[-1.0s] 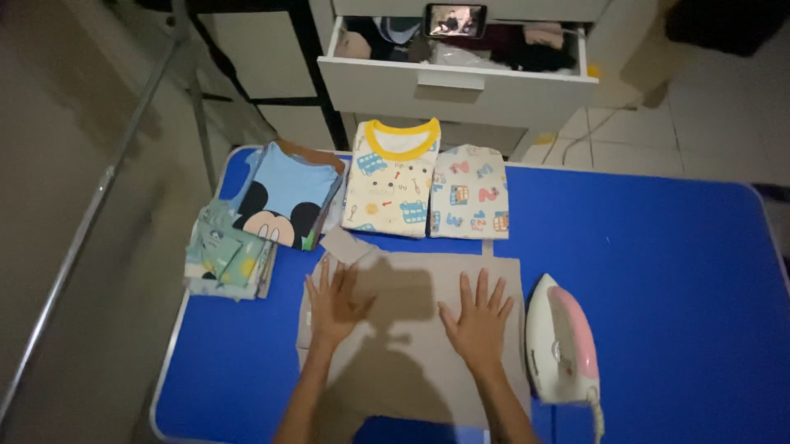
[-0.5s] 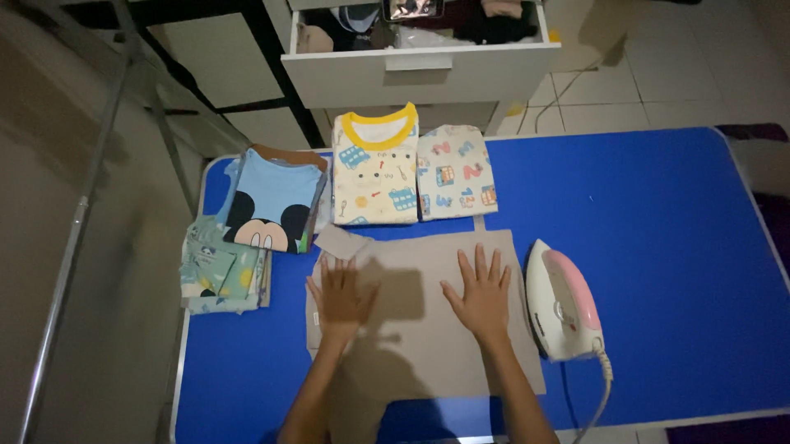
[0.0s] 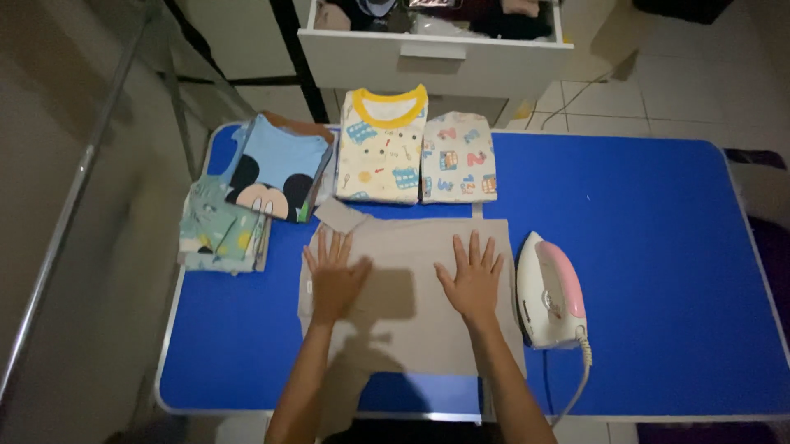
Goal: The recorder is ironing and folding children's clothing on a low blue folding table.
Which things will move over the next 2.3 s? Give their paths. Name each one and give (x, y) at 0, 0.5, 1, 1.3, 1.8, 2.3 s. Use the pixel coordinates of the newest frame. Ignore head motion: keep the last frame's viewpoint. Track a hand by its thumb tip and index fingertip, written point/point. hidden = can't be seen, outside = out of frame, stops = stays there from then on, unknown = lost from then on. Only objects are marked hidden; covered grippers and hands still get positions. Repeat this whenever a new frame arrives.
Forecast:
white and pink iron: (551, 294) (551, 294) (551, 294) (551, 289) (482, 275) (491, 248)
right hand: (437, 266)/(457, 236) (442, 267)/(461, 236) (515, 253)/(546, 243) (549, 254)/(574, 258) (455, 278)/(482, 259) (459, 236)/(488, 231)

